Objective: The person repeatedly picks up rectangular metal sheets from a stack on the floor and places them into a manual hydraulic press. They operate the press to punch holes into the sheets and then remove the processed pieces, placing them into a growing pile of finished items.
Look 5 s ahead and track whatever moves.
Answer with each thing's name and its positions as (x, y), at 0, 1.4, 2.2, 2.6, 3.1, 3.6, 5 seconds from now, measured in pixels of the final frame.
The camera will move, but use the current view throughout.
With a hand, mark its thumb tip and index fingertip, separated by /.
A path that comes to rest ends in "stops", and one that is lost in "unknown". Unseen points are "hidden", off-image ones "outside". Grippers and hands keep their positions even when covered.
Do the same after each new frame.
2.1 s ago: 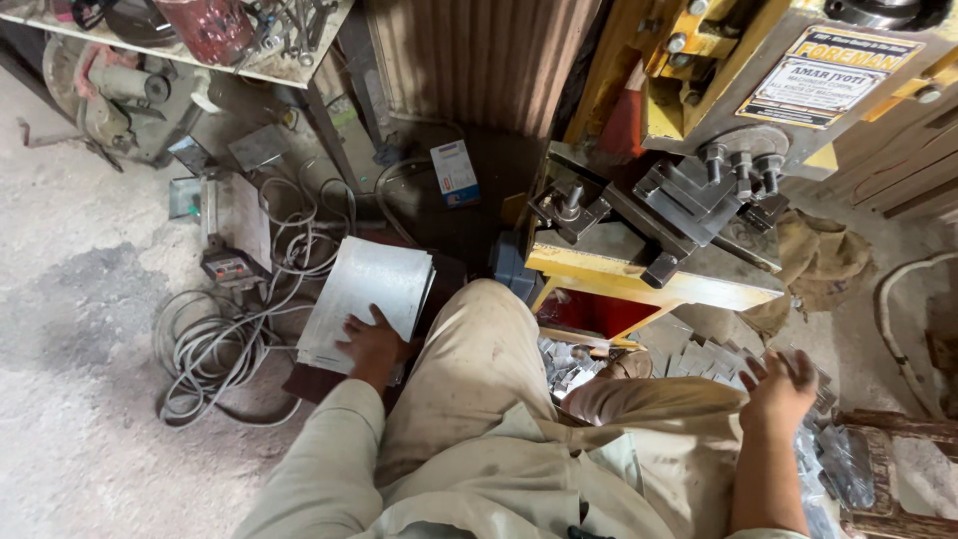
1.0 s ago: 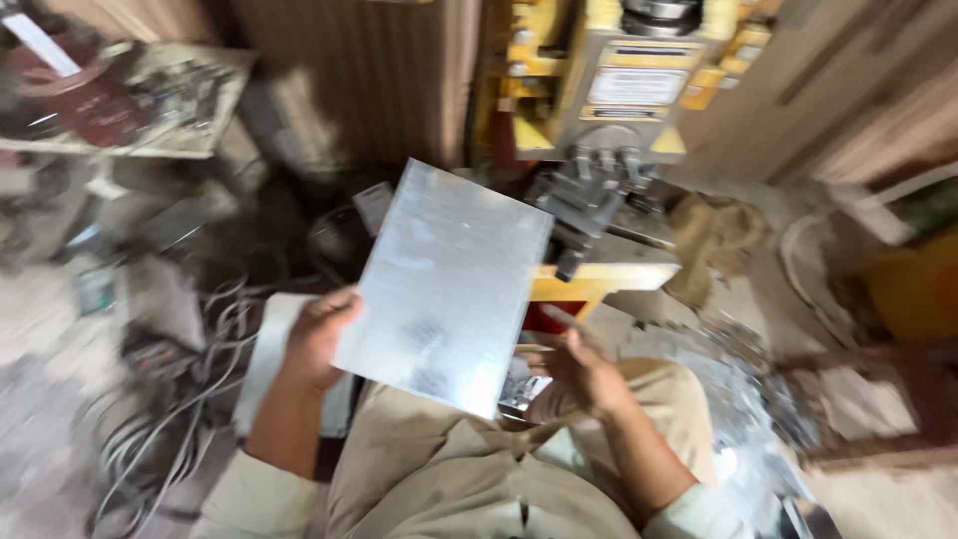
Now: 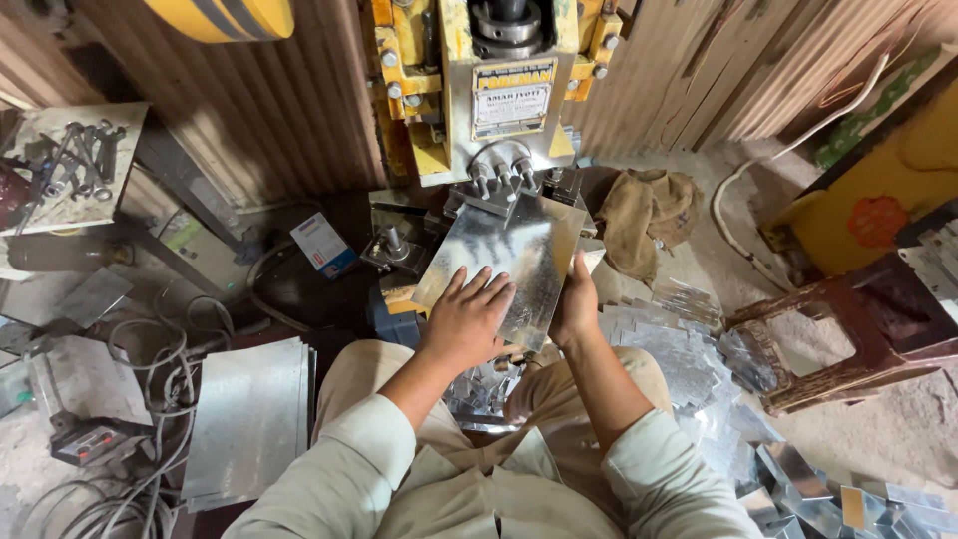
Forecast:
rectangular silver metal sheet: (501, 269) (540, 335) (508, 263) (546, 285) (508, 255) (519, 280) hidden
left hand: (507, 343)/(507, 288) (520, 420)/(528, 341) (510, 331)/(506, 283) (504, 361)/(508, 338) (472, 281)/(463, 294) (515, 365)/(504, 366) (263, 433)/(196, 435)
right hand: (575, 256)/(536, 253) (571, 337)/(572, 321) (562, 240)/(530, 242) (582, 308)/(565, 300) (554, 240)/(543, 238) (572, 265)/(561, 260) (571, 296)/(574, 283)

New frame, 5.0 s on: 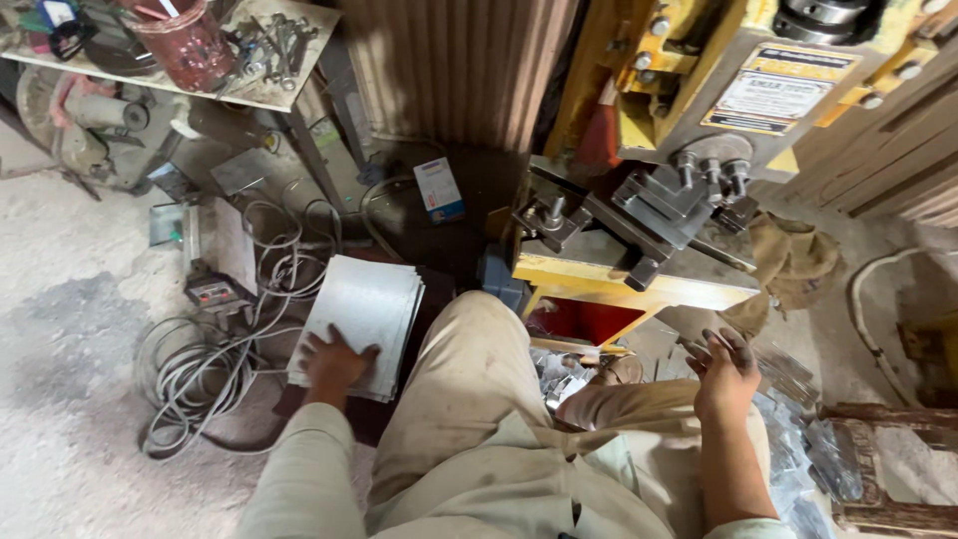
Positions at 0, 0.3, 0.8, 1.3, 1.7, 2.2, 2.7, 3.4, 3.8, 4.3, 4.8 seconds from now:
rectangular silver metal sheet: (356, 325) (362, 326) (375, 321) (347, 270) (540, 309) (674, 302) (664, 284) (653, 286) (656, 286) (713, 347) (675, 275)
left hand: (376, 347)/(324, 324) (374, 320)/(322, 306) (414, 332)/(355, 311) (357, 294)/(355, 292) (472, 301)/(485, 288) (670, 408)/(704, 355) (665, 359)/(687, 318) (628, 309)/(636, 325) (635, 309)/(627, 322) (689, 478)/(745, 407) (675, 345)/(692, 300)
right hand: (719, 343)/(725, 331) (717, 350)/(724, 339) (702, 349)/(708, 338) (692, 346)/(694, 333) (647, 353)/(619, 335) (737, 310)/(725, 308) (749, 318)/(710, 299) (733, 290)/(720, 287) (760, 308)/(766, 290) (771, 376)/(759, 361) (755, 276)/(722, 265)

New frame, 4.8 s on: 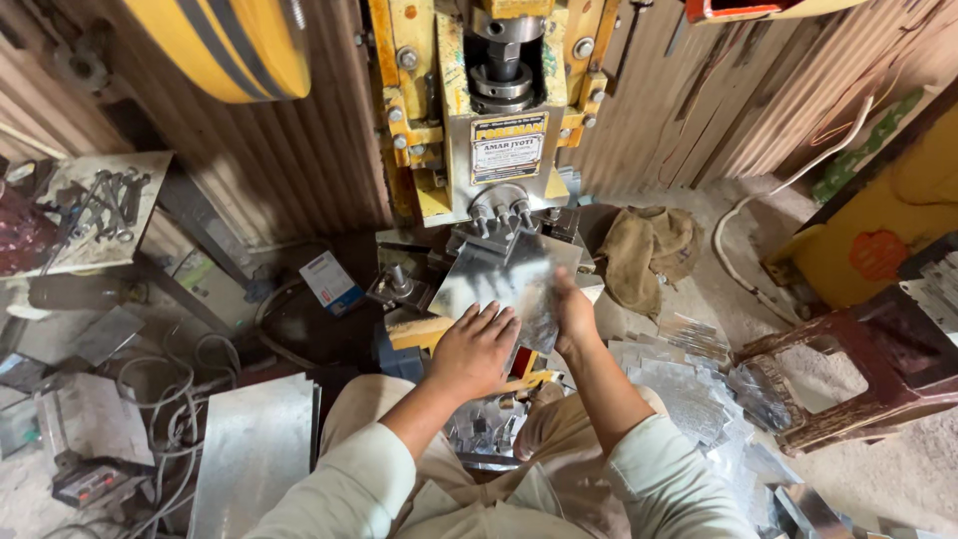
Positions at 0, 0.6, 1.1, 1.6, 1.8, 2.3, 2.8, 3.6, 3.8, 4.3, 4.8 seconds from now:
rectangular silver metal sheet: (506, 296) (542, 345) (499, 305) (657, 311) (692, 345) hidden hidden hidden hidden hidden hidden
rectangular silver metal sheet: (254, 460) (254, 460) (254, 460) (254, 460) (254, 460) (240, 475) (246, 423) (528, 356) (495, 315) (529, 344) (508, 333)
left hand: (513, 364)/(511, 318) (487, 392)/(498, 383) (469, 324)/(467, 332) (323, 384)/(293, 375) (270, 449)/(214, 449) (295, 464)/(290, 460) (238, 441)/(237, 440) (507, 428)/(504, 375) (499, 389)/(509, 348) (499, 396)/(507, 366) (481, 362)/(491, 359)
right hand: (563, 273)/(538, 274) (596, 348)/(588, 345) (542, 281)/(532, 284) (710, 322)/(699, 311) (754, 361)/(738, 371) (656, 343)/(656, 333) (602, 339)/(598, 330) (570, 353)/(564, 345) (542, 306)/(534, 307) (565, 346)/(537, 347) (566, 317)/(556, 310)

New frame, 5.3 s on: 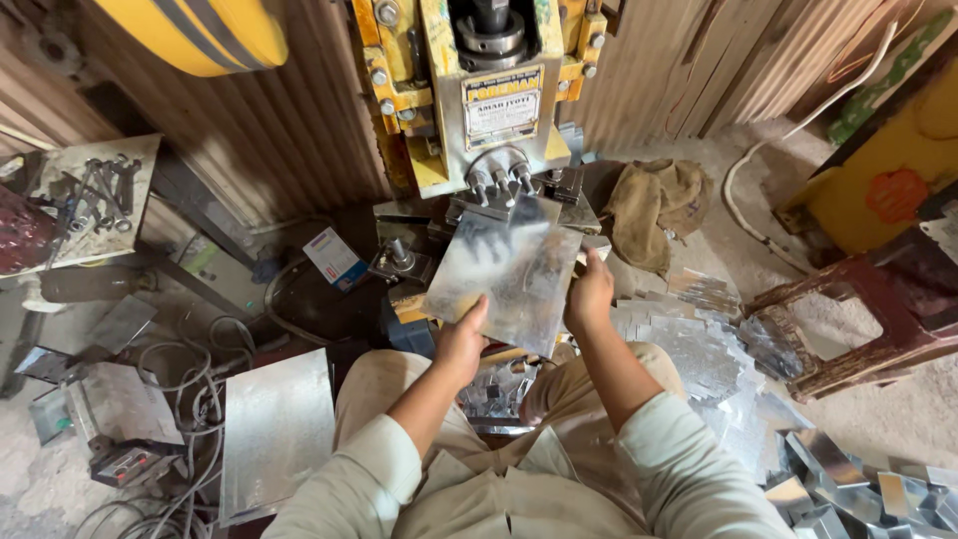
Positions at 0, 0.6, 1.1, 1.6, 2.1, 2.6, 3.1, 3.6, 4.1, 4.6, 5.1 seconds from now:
rectangular silver metal sheet: (503, 275) (548, 290) (513, 252) (544, 300) (505, 250) (588, 312) hidden hidden hidden hidden hidden
rectangular silver metal sheet: (277, 434) (277, 434) (277, 434) (277, 434) (277, 434) (277, 434) (237, 444) (194, 390) (423, 348) (489, 277) (525, 294)
left hand: (482, 297)/(491, 304) (537, 424)/(563, 337) (520, 313)/(521, 277) (496, 350)/(513, 341) (474, 308)/(477, 293) (380, 382)/(379, 371) (323, 435)/(291, 446) (230, 400)/(222, 404) (386, 345)/(390, 331) (501, 344)/(511, 310) (495, 366)/(489, 351)
right hand: (588, 250)/(583, 238) (593, 288)/(586, 285) (584, 232)/(554, 232) (612, 292)/(605, 283) (560, 218)/(549, 224) (643, 304)/(649, 322) (722, 330)/(722, 327) (606, 293)/(604, 283) (515, 327)/(504, 327) (550, 263)/(542, 261) (574, 316)/(550, 300)

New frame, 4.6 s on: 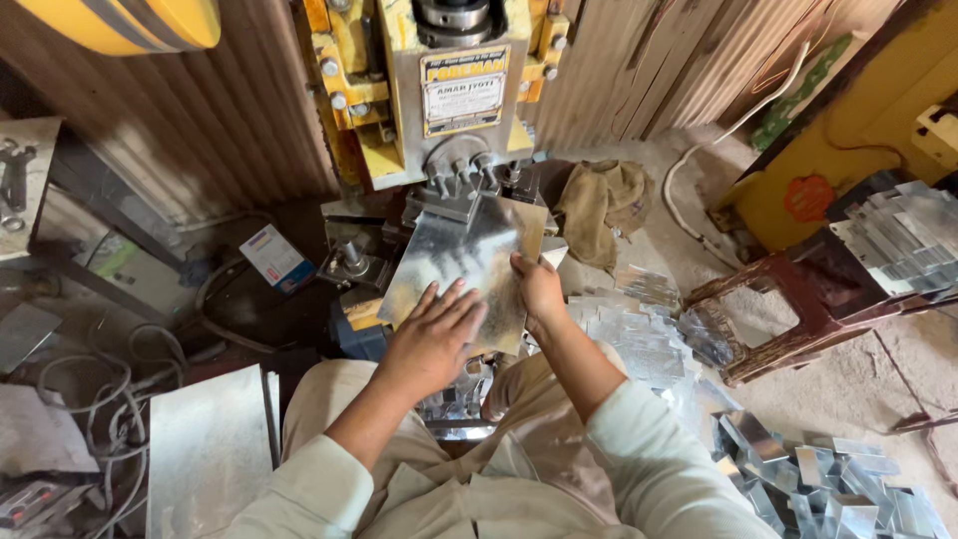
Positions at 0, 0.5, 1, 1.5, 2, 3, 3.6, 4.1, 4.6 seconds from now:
rectangular silver metal sheet: (467, 273) (506, 287) (461, 248) (464, 259) (515, 278) (504, 296) (469, 251) (661, 279) hidden
rectangular silver metal sheet: (210, 452) (210, 452) (210, 452) (210, 452) (210, 452) (210, 452) (210, 452) (210, 452) (223, 437)
left hand: (473, 339)/(482, 305) (467, 361)/(459, 346) (445, 279)/(460, 288) (453, 309)/(445, 284) (507, 404)/(519, 325) (459, 340)/(466, 343) (442, 286)/(449, 289) (244, 401)/(244, 407) (262, 460)/(257, 478)
right hand: (516, 256)/(508, 254) (543, 308)/(519, 293) (514, 233)/(509, 234) (554, 263)/(575, 221) (550, 284)/(541, 278) (557, 282)/(546, 273) (517, 227)/(509, 225) (729, 297)/(724, 293) (680, 343)/(687, 336)

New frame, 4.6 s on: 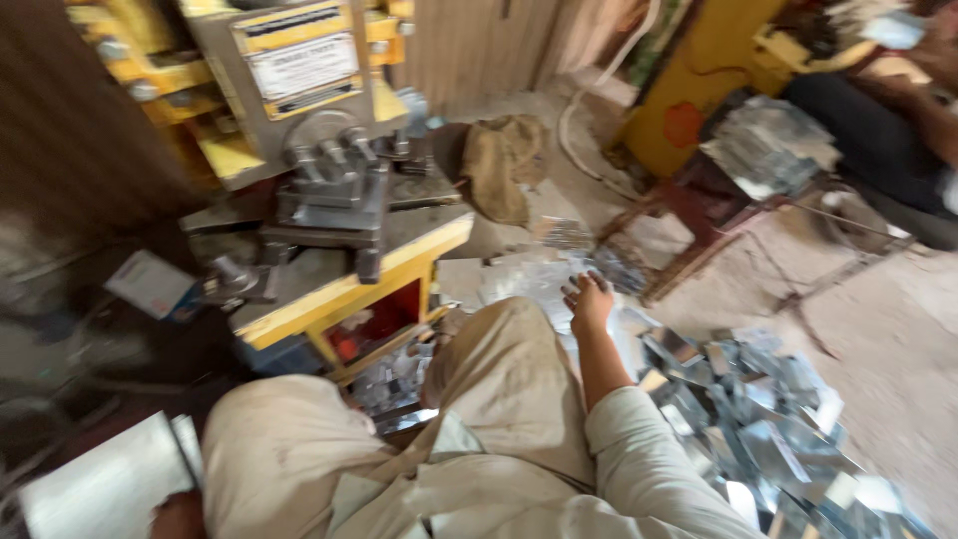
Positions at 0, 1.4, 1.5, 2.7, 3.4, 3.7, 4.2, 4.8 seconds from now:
rectangular silver metal sheet: (108, 487) (78, 385) (175, 359) (344, 248) (420, 268) (379, 290) (338, 244) (425, 266)
left hand: (174, 497)/(174, 517) (12, 442)/(21, 441) (106, 399)/(116, 399) (372, 316)/(376, 276) (396, 344)/(388, 310) (351, 326)/(386, 323) (331, 280)/(351, 274) (451, 399)/(453, 308)
right hand: (583, 276)/(588, 268) (431, 289)/(425, 286) (413, 306)/(392, 297) (418, 235)/(406, 229) (443, 265)/(413, 262) (446, 258)/(436, 257) (421, 208)/(403, 219) (462, 270)/(456, 270)

